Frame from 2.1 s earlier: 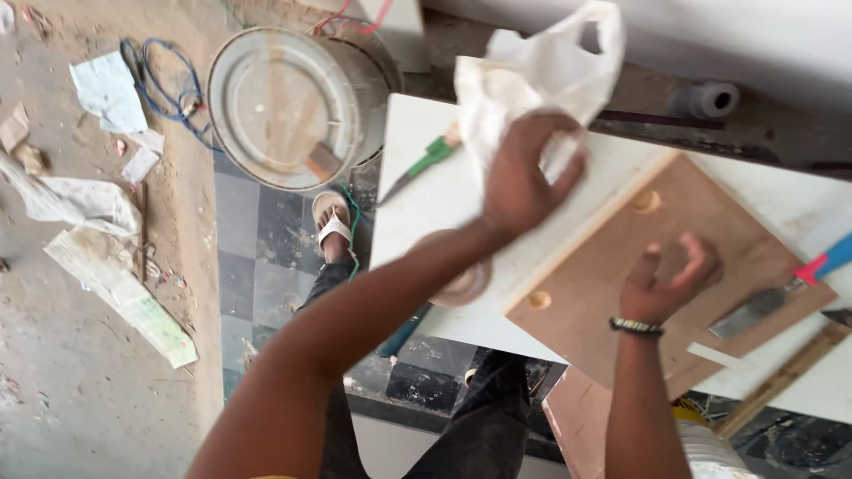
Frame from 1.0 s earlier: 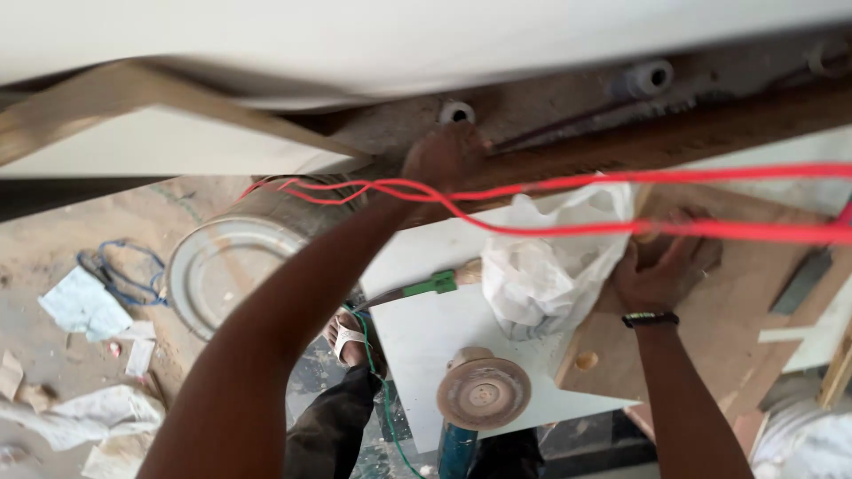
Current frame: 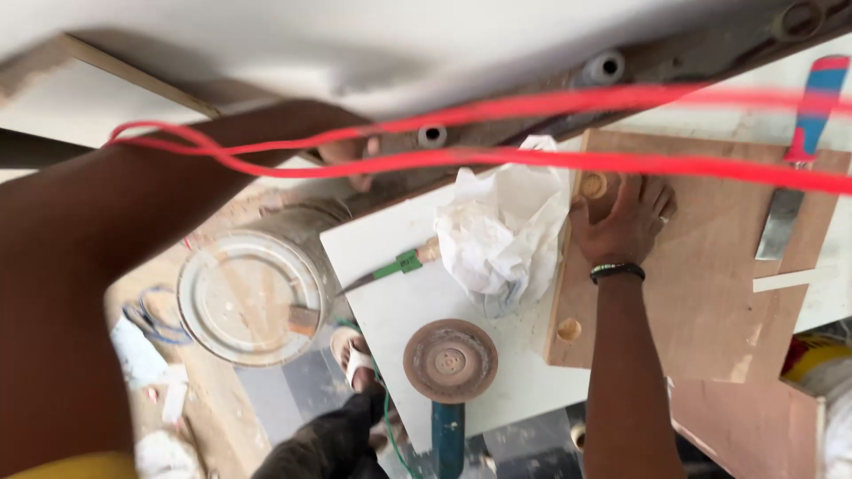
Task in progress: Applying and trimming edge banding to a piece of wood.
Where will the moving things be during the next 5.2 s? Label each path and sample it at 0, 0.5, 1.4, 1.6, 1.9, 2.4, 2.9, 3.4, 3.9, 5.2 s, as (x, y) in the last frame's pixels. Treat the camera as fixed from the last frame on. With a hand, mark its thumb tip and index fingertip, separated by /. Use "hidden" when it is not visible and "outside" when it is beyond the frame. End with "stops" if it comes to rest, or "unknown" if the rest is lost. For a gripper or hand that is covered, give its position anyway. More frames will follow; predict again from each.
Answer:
white edge banding strip: hidden hidden hidden hidden hidden (574, 76) (626, 387) hidden outside outside
red electrical wire: (233, 153) (183, 171) (308, 165) stops
left hand: (390, 177)/(403, 141) (480, 208)/(497, 133) (452, 187)/(460, 181) (443, 188)/(454, 185) (446, 188)/(446, 181) (517, 97)/(521, 102) outside outside unknown
right hand: (578, 198)/(623, 167) (594, 211)/(635, 181) (598, 195)/(636, 169) (602, 193)/(637, 169) (601, 194)/(636, 170) (599, 206)/(649, 164) outside unknown

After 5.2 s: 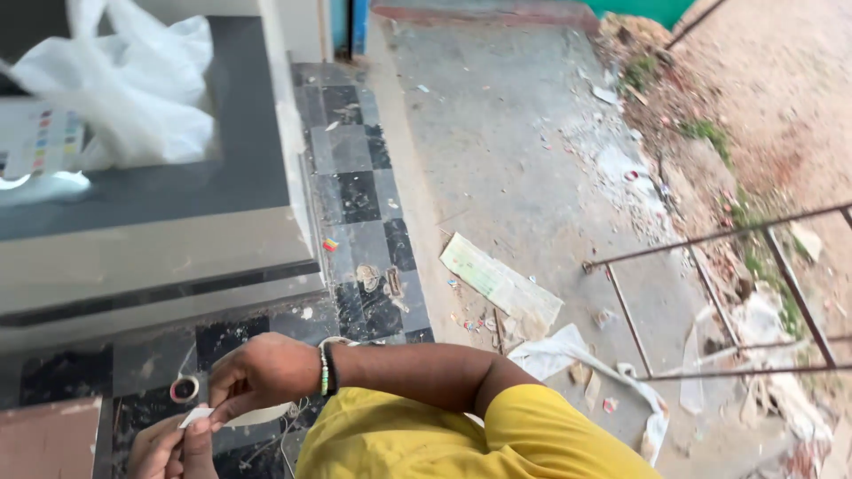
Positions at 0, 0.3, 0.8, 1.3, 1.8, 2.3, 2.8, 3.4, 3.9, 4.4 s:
white edge banding strip: (197, 418) (194, 404) (123, 446) outside outside outside outside outside outside outside
left hand: (198, 424)/(197, 422) (184, 409)/(183, 409) outside outside outside outside outside outside outside outside
right hand: (220, 434)/(216, 419) (231, 409)/(227, 401) (162, 437)/(177, 442) outside outside outside (219, 464)/(199, 461) (170, 445)/(142, 454) (131, 429)/(109, 431) outside

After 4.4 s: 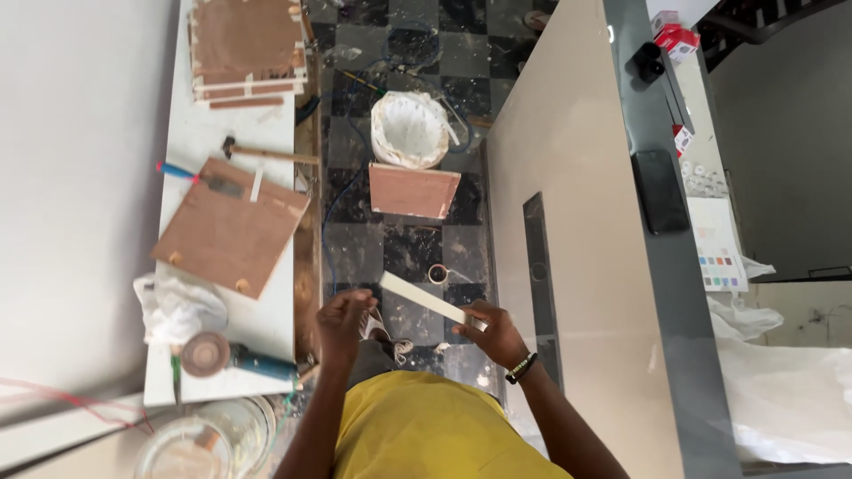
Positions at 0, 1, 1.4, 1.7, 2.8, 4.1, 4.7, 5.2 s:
white edge banding strip: (425, 298) (410, 188) (421, 144) (450, 147) (368, 140) (417, 124) stops
left hand: (359, 294)/(367, 296) (352, 197)/(348, 198) (366, 194)/(377, 194) (360, 168)/(377, 177) (314, 146)/(329, 161) (352, 100)/(360, 119) (344, 110)/(356, 130) (343, 109)/(363, 129)
right hand: (453, 331)/(456, 314) (450, 202)/(452, 192) (461, 168)/(462, 165) (486, 171)/(487, 165) (412, 165)/(418, 153) (468, 145)/(471, 132) (462, 147)/(466, 136) (462, 149)/(466, 138)

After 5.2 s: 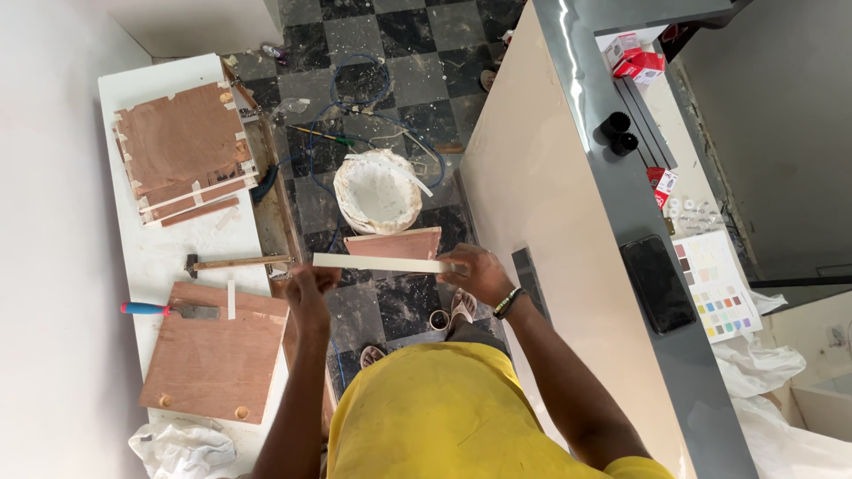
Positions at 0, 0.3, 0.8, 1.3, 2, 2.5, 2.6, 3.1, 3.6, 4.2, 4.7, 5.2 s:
white edge banding strip: (382, 263) (379, 255) (367, 237) (382, 240) (393, 167) (446, 137) (443, 134) (373, 174) (361, 243) (379, 215) (362, 241) (354, 257)
left hand: (299, 266)/(326, 278) (323, 246)/(331, 252) (271, 231)/(279, 237) (283, 254)/(291, 264) (298, 292)/(313, 291) (296, 242)/(332, 256) (296, 237)/(366, 230) (353, 248)/(417, 218) (389, 279)/(413, 290) (353, 260)/(356, 272) (382, 274)/(403, 289) (400, 286)/(414, 284)
right hand: (438, 279)/(440, 262) (436, 272)/(438, 254) (447, 253)/(447, 235) (446, 245)/(445, 226) (456, 223)/(461, 209) (460, 207)/(470, 209) (454, 207)/(463, 209) (409, 231)/(409, 220) (401, 276)/(409, 273) (418, 261)/(430, 260) (406, 281)/(421, 272) (397, 292)/(421, 286)

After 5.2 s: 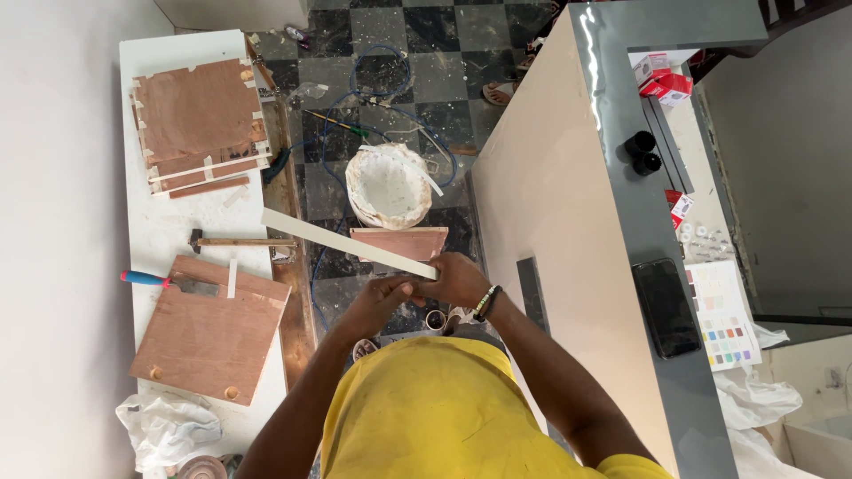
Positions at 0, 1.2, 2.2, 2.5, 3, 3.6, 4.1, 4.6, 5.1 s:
white edge banding strip: (366, 251) (379, 220) (427, 252) (419, 235) (424, 233) (419, 246) (411, 250) (404, 240) (421, 240)
small plywood panel: (402, 242) (402, 242) (402, 242) (402, 242) (396, 245) stops
left hand: (410, 285)/(423, 284) (297, 202)/(305, 207) (346, 256)/(350, 262) (341, 243)/(346, 246) (350, 234)/(348, 234) (352, 248)/(352, 252) (345, 248)/(353, 241) (345, 237)/(349, 236) (350, 235)/(352, 237)
right hand: (406, 291)/(430, 288) (441, 252)/(449, 241) (438, 254)/(441, 249) (431, 238)/(433, 230) (433, 236)/(433, 230) (432, 250)/(432, 244) (430, 254)/(430, 247) (429, 244)/(428, 236) (433, 245)/(433, 235)

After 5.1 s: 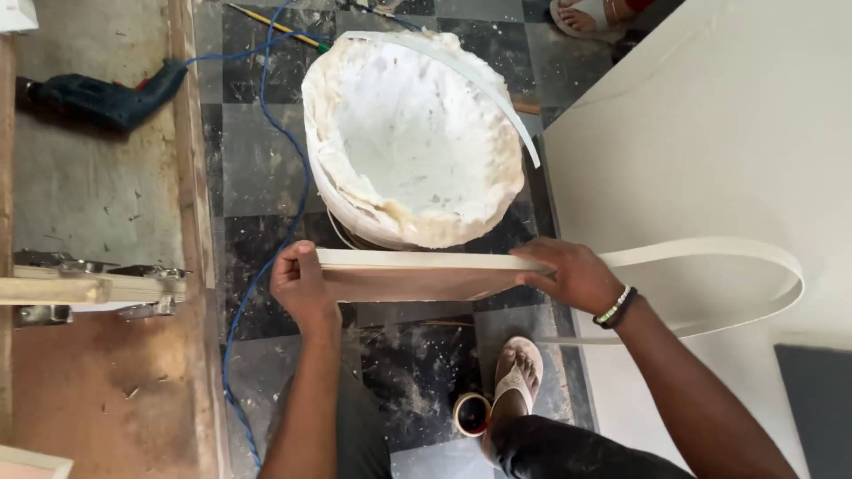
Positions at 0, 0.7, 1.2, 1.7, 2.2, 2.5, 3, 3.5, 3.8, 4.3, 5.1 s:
white edge banding strip: (493, 262) (463, 259) (389, 268) (393, 279) (381, 279) (384, 280) (386, 280) (392, 295) stops
small plywood panel: (419, 283) (422, 282) (357, 291) (371, 295) (369, 292) (371, 295) (366, 299) (370, 312) (370, 310) stops
left hand: (309, 242)/(313, 247) (310, 255)/(303, 253) (230, 274)/(224, 272) (226, 284)/(221, 288) (222, 292)/(217, 286) (235, 289)/(225, 288) (249, 287)/(230, 288) (247, 308)/(227, 304) stops
right hand: (520, 274)/(516, 249) (513, 273)/(511, 252) (455, 277)/(453, 256) (474, 288)/(470, 262) (472, 286)/(471, 262) (476, 287)/(476, 265) (476, 288)/(478, 265) (478, 292)/(476, 280) (478, 284)/(479, 283) (481, 281)/(489, 271) (488, 284)/(490, 276)

